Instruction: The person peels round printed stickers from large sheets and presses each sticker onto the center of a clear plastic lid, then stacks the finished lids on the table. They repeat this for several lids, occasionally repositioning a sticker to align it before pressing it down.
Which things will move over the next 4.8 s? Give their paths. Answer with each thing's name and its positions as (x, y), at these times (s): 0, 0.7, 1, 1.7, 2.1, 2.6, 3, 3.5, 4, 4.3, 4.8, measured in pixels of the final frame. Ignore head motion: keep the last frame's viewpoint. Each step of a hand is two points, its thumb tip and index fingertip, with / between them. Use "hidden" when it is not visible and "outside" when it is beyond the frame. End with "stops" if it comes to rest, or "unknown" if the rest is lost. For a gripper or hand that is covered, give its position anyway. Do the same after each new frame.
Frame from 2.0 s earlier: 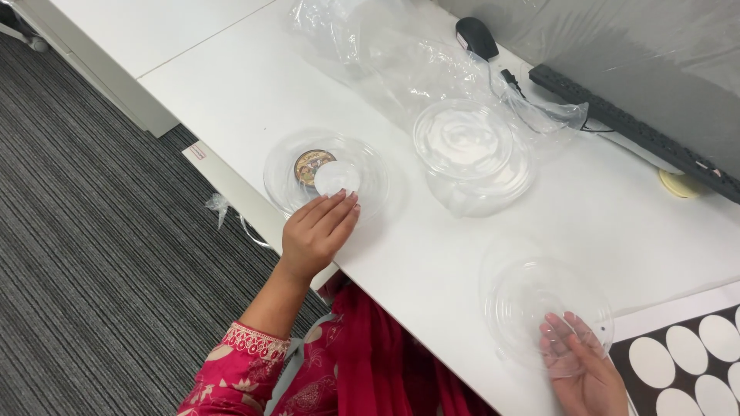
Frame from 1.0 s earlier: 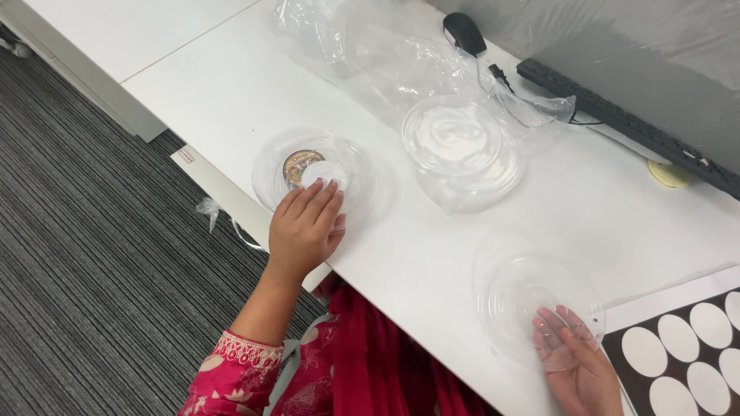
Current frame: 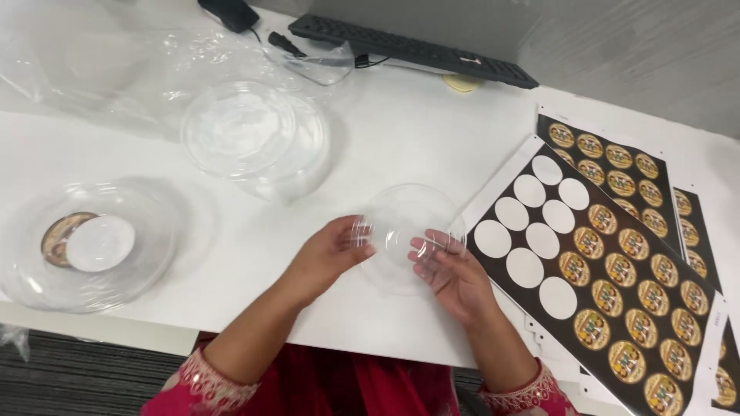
clear plastic lid: (409, 238) (401, 246) (410, 261) (406, 243) stops
left hand: (369, 247)/(355, 216) (382, 223)/(399, 207) (398, 237)/(416, 221) (382, 223)/(375, 203) (390, 242)/(373, 208) (404, 249)/(374, 213) (406, 249)/(373, 214) (405, 250)/(373, 216) (405, 248)/(375, 215) (401, 245)/(368, 213) (398, 238)/(358, 206)
right hand: (440, 251)/(429, 234) (442, 269)/(454, 230) (466, 248)/(450, 233) (418, 299)/(404, 287) (418, 302)/(411, 286) (412, 285)/(420, 250) (415, 278)/(427, 245) (418, 280)/(429, 250) (415, 281)/(425, 251) (457, 280)/(467, 258) (578, 267)/(592, 255)

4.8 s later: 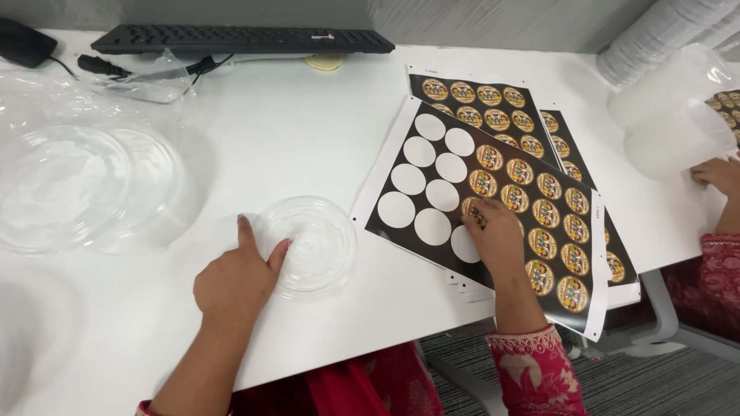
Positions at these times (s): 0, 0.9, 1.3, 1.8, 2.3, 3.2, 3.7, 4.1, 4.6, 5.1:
partly used black sticker sheet: (488, 215) (488, 215) (485, 217) (495, 217) (483, 213) (487, 211) (485, 214) (487, 216) (482, 211) (475, 242)
round printed sticker: (475, 211) (475, 211) (475, 211) (475, 211) (475, 211) (469, 214) (469, 218) (479, 217) (489, 207) (365, 294)
left hand: (287, 243)/(237, 221) (421, 271)/(422, 267) (433, 264)/(432, 261) (438, 271)/(431, 262) (445, 232)/(440, 222) (455, 233)/(449, 224) (454, 234)/(450, 227) (454, 233)/(445, 222) (438, 226)/(409, 230) (340, 295)/(345, 307)
right hand: (465, 217)/(475, 203) (448, 246)/(474, 205) (446, 276)/(465, 227) (461, 259)/(474, 227) (463, 254)/(468, 223) (470, 229)/(475, 219) (478, 225)/(477, 221) (505, 212)/(503, 212) (517, 203)/(518, 203) (383, 280)/(385, 277)

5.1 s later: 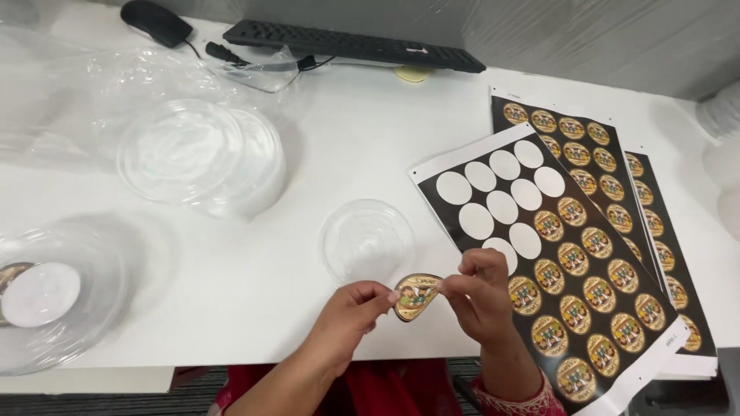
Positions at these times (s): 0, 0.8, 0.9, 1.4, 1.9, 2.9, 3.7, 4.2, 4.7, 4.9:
clear plastic lid: (368, 244) (368, 244) (368, 244) (368, 244) (368, 244) (368, 244) (368, 244) (358, 243) (378, 225) (382, 225)
round printed sticker: (416, 296) (360, 240) (360, 239) (359, 243) (356, 248) (354, 249) (351, 245) (354, 244) (375, 229) (379, 229)
left hand: (394, 291)/(396, 304) (340, 241)/(338, 241) (341, 241)/(337, 242) (343, 248)/(334, 253) (341, 252)/(336, 254) (341, 252)/(334, 249) (341, 251)/(344, 220) (332, 232)/(339, 204) (348, 231)/(354, 216) (353, 230)/(355, 223)
right hand: (441, 285)/(444, 282) (387, 239)/(387, 241) (385, 240)/(386, 240) (380, 236)/(384, 237) (376, 243)/(382, 242) (375, 244)/(383, 243) (344, 279)/(354, 232) (342, 299)/(349, 243) (452, 230)/(403, 219) (423, 242)/(401, 222)

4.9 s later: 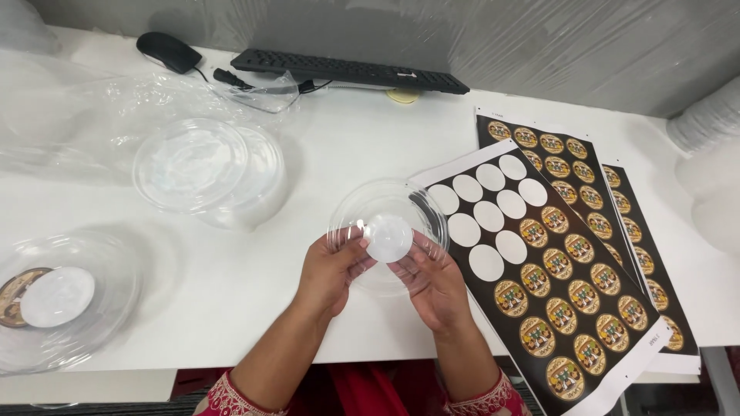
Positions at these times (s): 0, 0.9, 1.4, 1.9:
clear plastic lid: (388, 237) (401, 235) (373, 243) (354, 253)
round printed sticker: (388, 237) (399, 236) (375, 244) (358, 247)
left hand: (364, 240)/(365, 234) (361, 238)/(351, 222) (350, 256)/(360, 231) (311, 282)/(289, 244)
right hand: (429, 250)/(408, 232) (422, 257)/(422, 244) (381, 309)/(399, 260) (365, 289)/(357, 257)

